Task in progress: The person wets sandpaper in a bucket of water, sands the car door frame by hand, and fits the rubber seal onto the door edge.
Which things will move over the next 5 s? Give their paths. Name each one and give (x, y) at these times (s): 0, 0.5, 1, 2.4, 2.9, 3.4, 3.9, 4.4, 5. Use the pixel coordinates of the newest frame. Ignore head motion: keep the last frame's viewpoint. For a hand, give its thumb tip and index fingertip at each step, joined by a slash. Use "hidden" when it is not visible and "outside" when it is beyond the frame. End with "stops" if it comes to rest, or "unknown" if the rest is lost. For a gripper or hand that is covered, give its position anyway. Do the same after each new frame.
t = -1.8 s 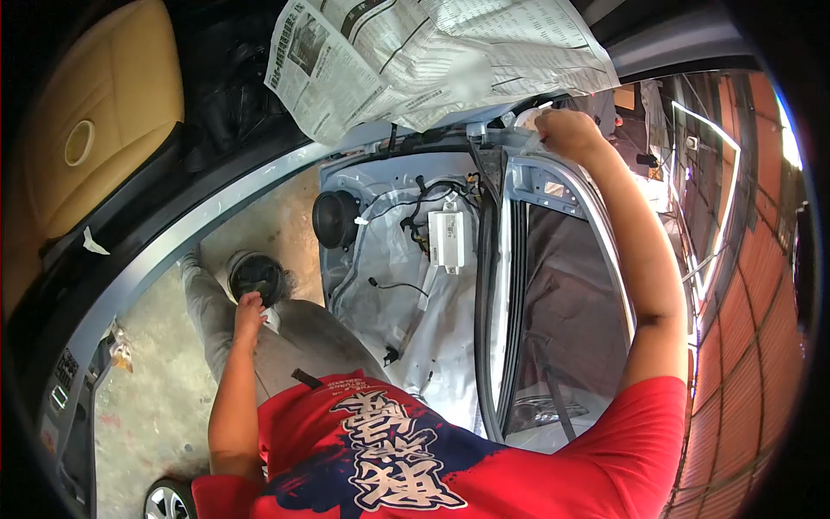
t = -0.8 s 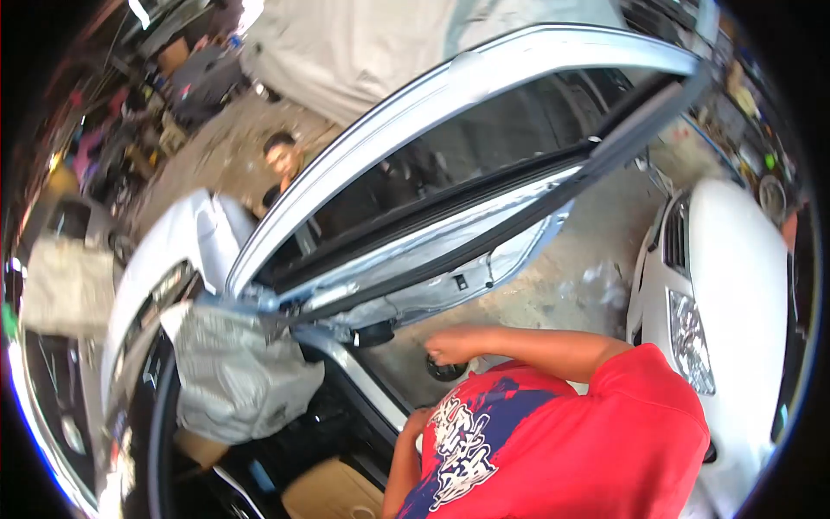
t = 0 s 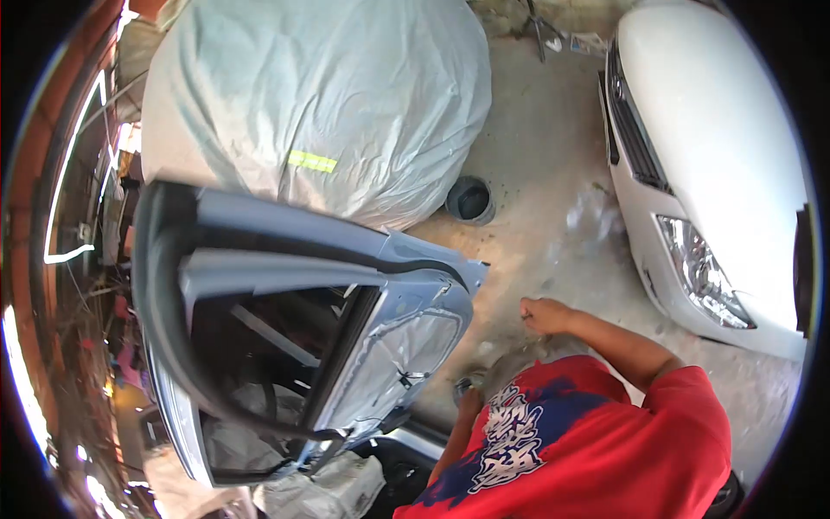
small piece of sandpaper: (524, 315) (502, 239) (455, 194) (369, 224) hidden hidden hidden hidden hidden
left hand: (479, 396)/(480, 394) (472, 370)/(474, 367) (499, 333)/(501, 331) (552, 292)/(556, 296) (562, 292)/(562, 297) (563, 295)/(564, 301) (555, 296)/(559, 301) (547, 294)/(550, 302) unknown
right hand: (527, 322)/(525, 314) (507, 242)/(499, 235) (460, 192)/(454, 193) (372, 235)/(372, 238) (353, 237)/(345, 256) (319, 320)/(317, 337) (335, 287)/(339, 305) (367, 213)/(364, 235) (363, 226)/(362, 243)

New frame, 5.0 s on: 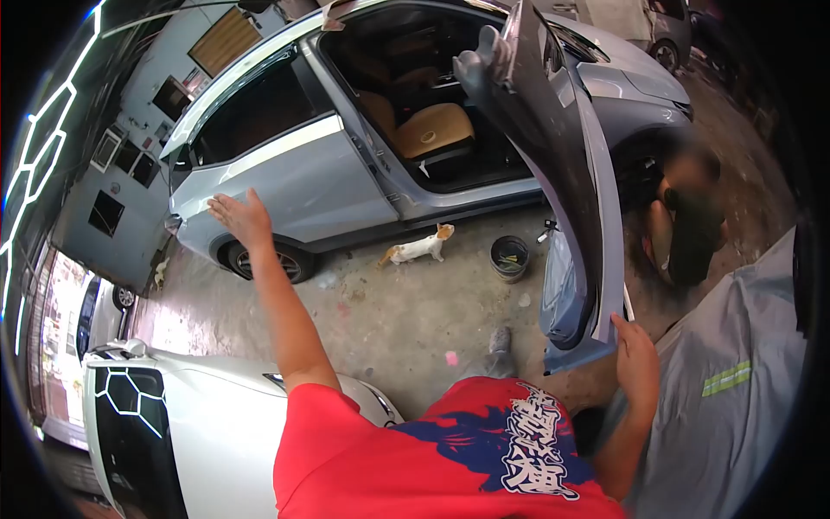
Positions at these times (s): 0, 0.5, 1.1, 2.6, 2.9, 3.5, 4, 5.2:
small piece of sandpaper: hidden hidden hidden (483, 283) (491, 270) (502, 252) (506, 244) (515, 237)
left hand: (259, 192)/(230, 194) (427, 318)/(431, 312) (462, 379)/(454, 379) (393, 340)/(393, 338) (381, 342)/(382, 340) (405, 274)/(403, 275) (443, 267)/(442, 260) (434, 277)/(435, 281)
right hand: (624, 336)/(618, 318) (622, 336)/(616, 317) (623, 343)/(618, 322) (478, 282)/(478, 284) (501, 331)/(501, 339) (505, 241)/(504, 242) (504, 242)/(504, 246) (512, 236)/(513, 240)

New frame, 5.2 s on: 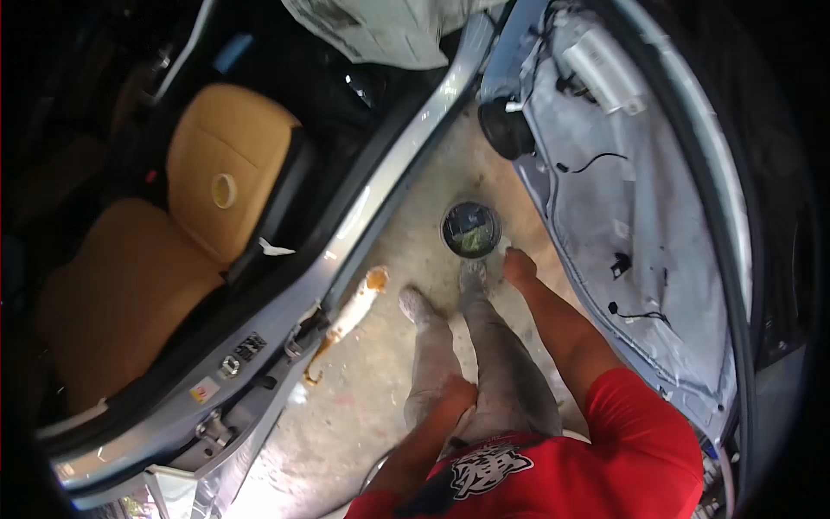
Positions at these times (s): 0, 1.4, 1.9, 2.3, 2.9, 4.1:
small piece of sandpaper: (508, 250) (582, 330) (703, 348) hidden hidden hidden
black rubber door seal: (721, 247) (721, 247) (691, 264) (696, 211) (687, 133) (687, 133)
left hand: (471, 393)/(467, 386) (505, 280)/(502, 265) outside outside (434, 135)/(424, 129) (421, 198)/(410, 197)
right hand: (507, 255)/(507, 255) (582, 332)/(580, 331) (700, 352)/(695, 339) unknown

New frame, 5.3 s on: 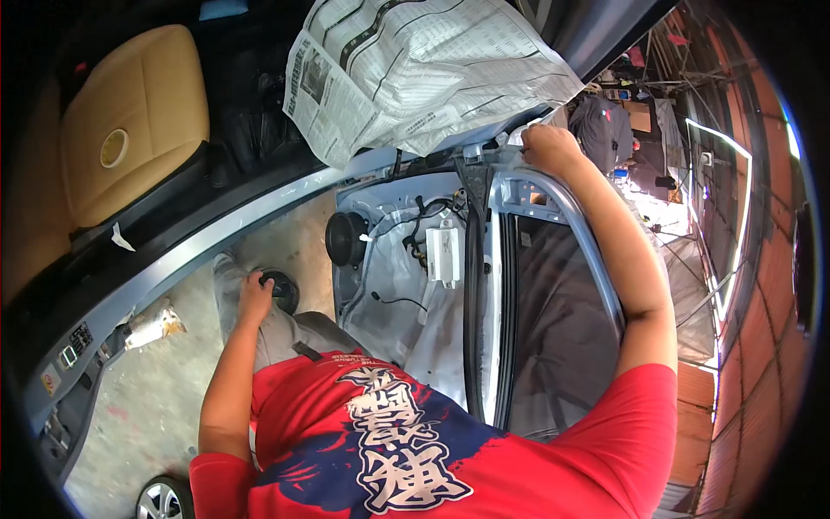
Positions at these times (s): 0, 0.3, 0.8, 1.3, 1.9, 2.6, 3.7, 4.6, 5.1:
small piece of sandpaper: (524, 140) (520, 139) (519, 141) (530, 139) (527, 140) (523, 138) (547, 144) (535, 154) (530, 154)
right hand: (532, 151)/(531, 147) (529, 151)/(530, 145) (530, 147)/(527, 143) (540, 145)/(539, 139) (539, 142)/(535, 138) (530, 141)/(531, 133) (545, 152)/(548, 142) (543, 159)/(541, 151) (540, 158)/(539, 153)

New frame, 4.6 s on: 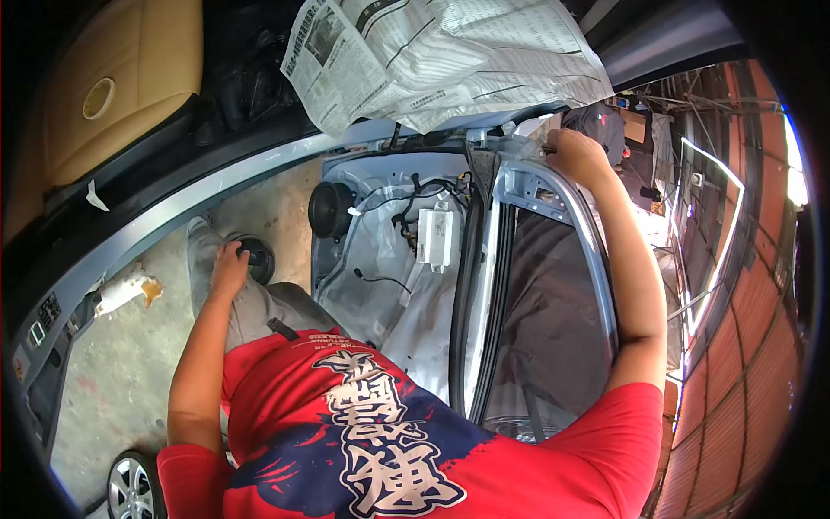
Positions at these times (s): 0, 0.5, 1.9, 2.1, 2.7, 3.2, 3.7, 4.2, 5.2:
small piece of sandpaper: (547, 149) (541, 149) (530, 145) stops
right hand: (556, 156)/(554, 148) (552, 155)/(550, 149) (538, 148)/(531, 142) (539, 151)/(533, 148) (538, 151)/(537, 146) (538, 151)/(535, 146) (538, 151)/(538, 146) (536, 149)/(533, 145) (534, 149)/(532, 145)

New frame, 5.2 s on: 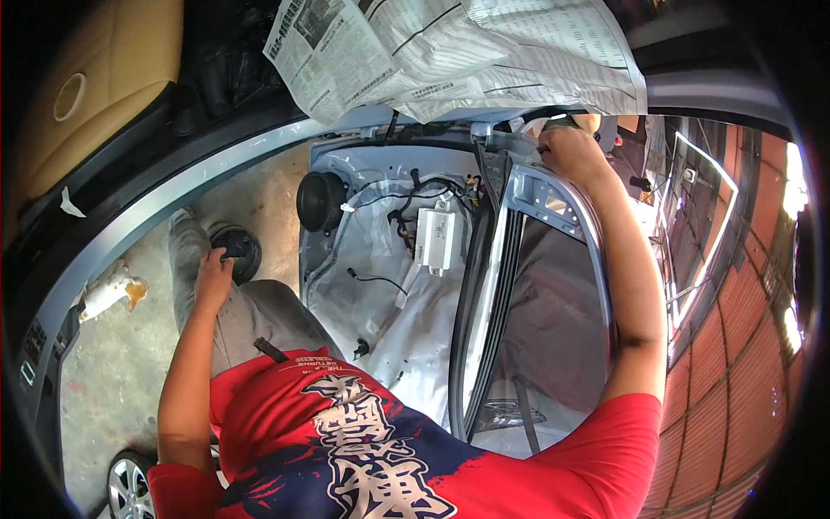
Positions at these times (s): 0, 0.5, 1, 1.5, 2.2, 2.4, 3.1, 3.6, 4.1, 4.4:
small piece of sandpaper: (543, 149) (544, 147) (545, 152) (546, 155) (569, 160) (580, 157) (581, 162) (562, 150) (563, 150) (558, 144)
right hand: (550, 155)/(547, 150) (551, 153)/(546, 148) (556, 154)/(550, 150) (555, 158)/(553, 154) (576, 164)/(576, 159) (583, 166)/(588, 160) (588, 171)/(590, 168) (566, 153)/(569, 147) (569, 147)/(569, 144) (565, 145)/(566, 139)

